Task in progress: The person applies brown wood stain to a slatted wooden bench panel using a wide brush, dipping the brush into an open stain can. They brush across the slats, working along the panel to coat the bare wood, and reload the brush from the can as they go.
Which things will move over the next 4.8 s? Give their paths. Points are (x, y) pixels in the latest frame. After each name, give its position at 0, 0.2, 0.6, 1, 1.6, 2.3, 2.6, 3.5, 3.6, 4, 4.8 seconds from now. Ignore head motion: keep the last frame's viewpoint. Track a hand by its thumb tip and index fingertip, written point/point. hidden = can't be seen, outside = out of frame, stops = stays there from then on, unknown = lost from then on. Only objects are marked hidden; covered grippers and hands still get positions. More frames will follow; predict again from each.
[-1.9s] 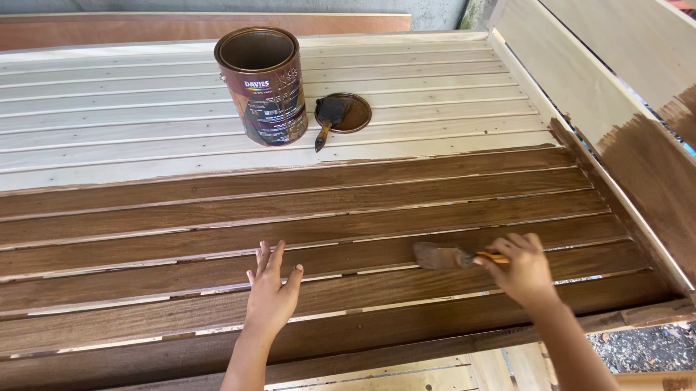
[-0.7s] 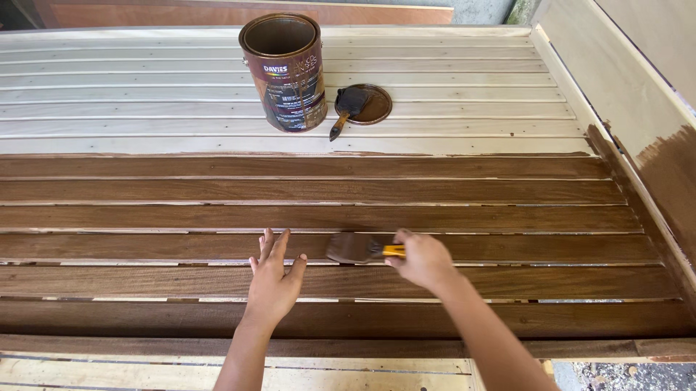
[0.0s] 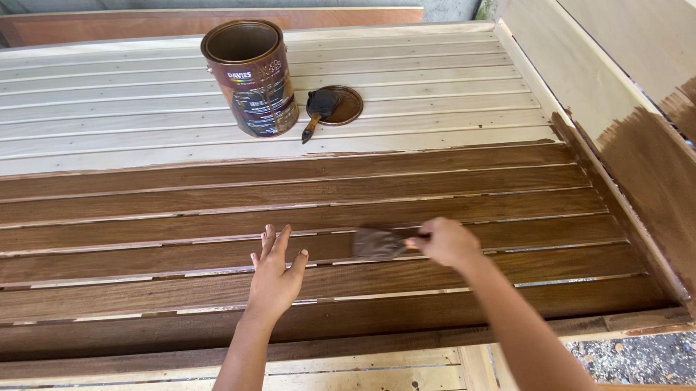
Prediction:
wide brush with yellow and black handle: (398, 243) (476, 241) (547, 241) (334, 239) (191, 251) (460, 232) (573, 226) (620, 222) (616, 220) (566, 233) (410, 240)
left hand: (304, 253)/(286, 226) (308, 254)/(290, 228) (293, 259)/(274, 234) (228, 275)/(205, 253) (163, 299)/(140, 277) (349, 261)/(328, 235) (402, 253)/(381, 227) (442, 242)/(421, 213) (443, 241)/(421, 212) (418, 236)/(395, 209) (336, 235)/(312, 210)
right hand: (408, 243)/(421, 236) (491, 242)/(508, 245) (558, 238)/(580, 242) (341, 235)/(356, 234) (199, 252)/(217, 248) (471, 235)/(485, 227) (589, 227)/(602, 220) (621, 210)/(623, 199) (600, 200)/(617, 194) (517, 234)/(538, 242) (428, 215)/(428, 237)

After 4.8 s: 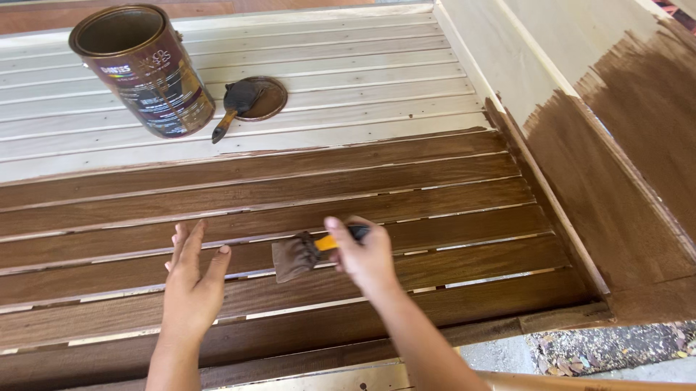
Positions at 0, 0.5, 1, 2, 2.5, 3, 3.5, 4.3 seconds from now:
wide brush with yellow and black handle: (313, 248) (446, 269) (389, 261) (174, 290) (426, 268) (562, 250) (542, 252) (444, 292)
left hand: (228, 248)/(204, 221) (292, 266)/(271, 235) (230, 286)/(205, 261) (110, 313)/(79, 289) (196, 290)/(171, 264) (283, 285)/(266, 249) (338, 303)/(325, 262) (275, 278)/(261, 242)
right hand: (330, 219)/(335, 242) (474, 257)/(480, 264) (407, 244)/(410, 248) (186, 270)/(197, 278) (448, 254)/(460, 258) (562, 255)/(585, 254) (517, 258)/(515, 261) (423, 298)/(444, 306)

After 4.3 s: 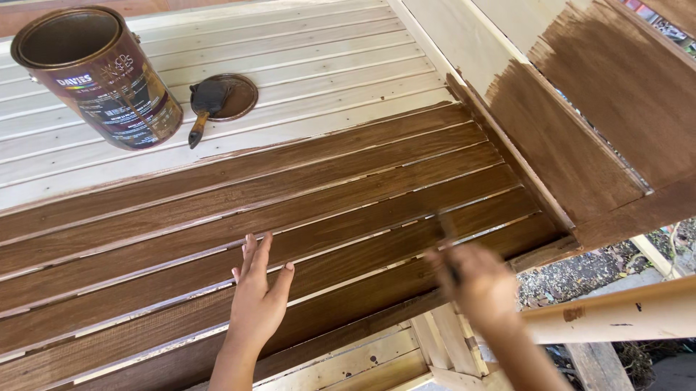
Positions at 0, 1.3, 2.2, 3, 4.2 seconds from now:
wide brush with yellow and black handle: (448, 248) (115, 360) (446, 208) (158, 176) (461, 97)
left hand: (290, 265)/(267, 235) (38, 364)/outside (182, 278)/(158, 244) (179, 263)/(148, 234) (287, 205)/(270, 180)
right hand: (431, 257)/(450, 260) (104, 347)/(126, 352) (469, 196)/(473, 198) (166, 162)/(174, 168) (464, 111)/(477, 112)

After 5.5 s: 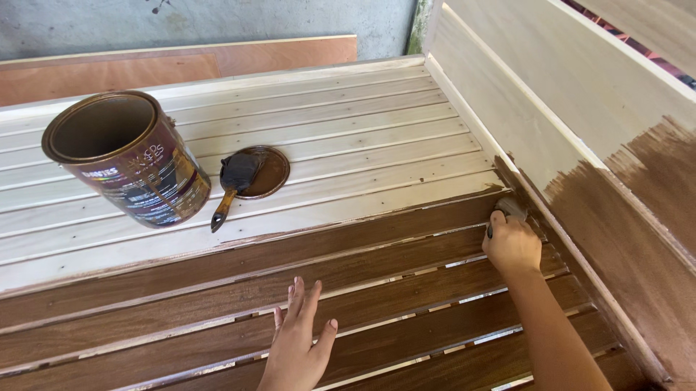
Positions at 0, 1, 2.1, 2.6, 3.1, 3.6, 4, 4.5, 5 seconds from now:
wide brush with yellow and black handle: (507, 213) (512, 222) (368, 239) (473, 218) (218, 271) (202, 260) (353, 231) (395, 220) (79, 291)
left hand: (333, 321)/(316, 281) (359, 328)/(341, 288) (260, 326)/(240, 285) (260, 327)/(245, 287) (162, 354)/(138, 316) (86, 371)/(57, 338) (156, 344)/(133, 310) (149, 356)/(125, 324) outside/(2, 384)
right hand: (496, 232)/(501, 231) (496, 235)/(504, 236) (384, 230)/(393, 233) (476, 214)/(490, 211) (217, 286)/(226, 269) (199, 248)/(214, 243) (360, 220)/(371, 222) (385, 214)/(409, 222) (45, 306)/(58, 291)

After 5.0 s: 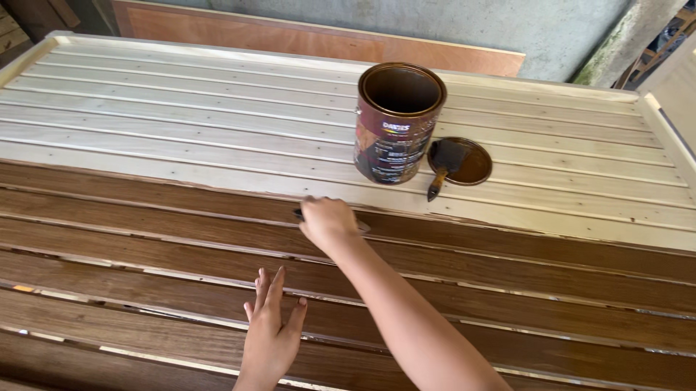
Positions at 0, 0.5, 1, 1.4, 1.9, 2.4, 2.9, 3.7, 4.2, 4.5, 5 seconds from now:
wide brush with yellow and black handle: (326, 219) (301, 204) (461, 232) (550, 241) (558, 215) (585, 222) (550, 188) (560, 191) (444, 103) (408, 132) (448, 89)
dark-bristled brush with stained handle: (443, 168) (443, 168) (443, 168) (443, 168) (441, 166) (469, 124) (468, 114) stops
round stain can lid: (462, 161) (462, 161) (462, 161) (462, 161) (462, 161) (497, 126) (540, 96) stops
open Davies wood stain can: (396, 124) (396, 124) (396, 124) (396, 124) (396, 124) (396, 124) (395, 120) (389, 125) (405, 129) (414, 133) (415, 128)
left hand: (302, 300)/(279, 268) (281, 297)/(259, 268) (376, 282)/(357, 249) (416, 224)/(407, 209) (424, 195)/(416, 189) (464, 152)/(440, 132) (415, 148)/(410, 125) (388, 117)/(350, 106) (393, 148)/(367, 124) (400, 160)/(377, 131) (406, 147)/(379, 123)
right hand: (304, 222)/(312, 214) (300, 189)/(310, 193) (468, 218)/(477, 229) (568, 226)/(571, 236) (591, 218)/(587, 229) (618, 225)/(611, 234) (600, 197)/(566, 204) (622, 208)/(577, 209) (450, 97)/(449, 100) (403, 146)/(406, 134) (471, 70)/(466, 86)

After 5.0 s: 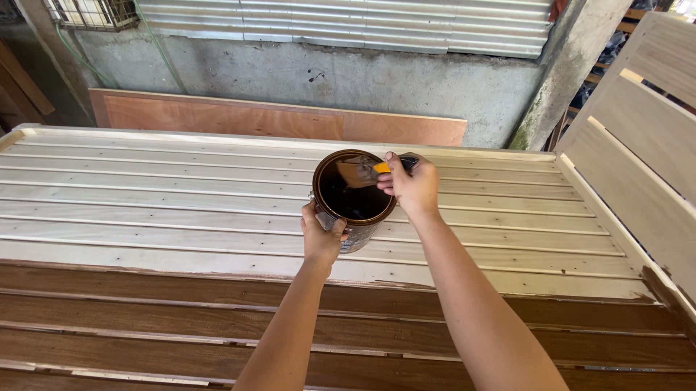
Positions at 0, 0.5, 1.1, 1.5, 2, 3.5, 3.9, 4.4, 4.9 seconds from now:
wide brush with yellow and black handle: (372, 169) (380, 168) (392, 194) (399, 185) (393, 189) (404, 272) (521, 289) (571, 305) (523, 302)
left hand: (344, 220)/(318, 200) (344, 218)/(318, 199) (345, 217)/(318, 199) (347, 217)/(318, 199) (347, 217)/(318, 200) (330, 239)/(306, 230) (366, 294)/(347, 274) (406, 325)/(390, 302) (417, 341)/(401, 318)
right hand: (387, 154)/(388, 166) (387, 166)/(393, 165) (396, 199)/(397, 189) (406, 190)/(403, 180) (400, 206)/(400, 193) (423, 262)/(425, 273) (545, 282)/(548, 294) (561, 315)/(567, 305) (518, 323)/(526, 312)

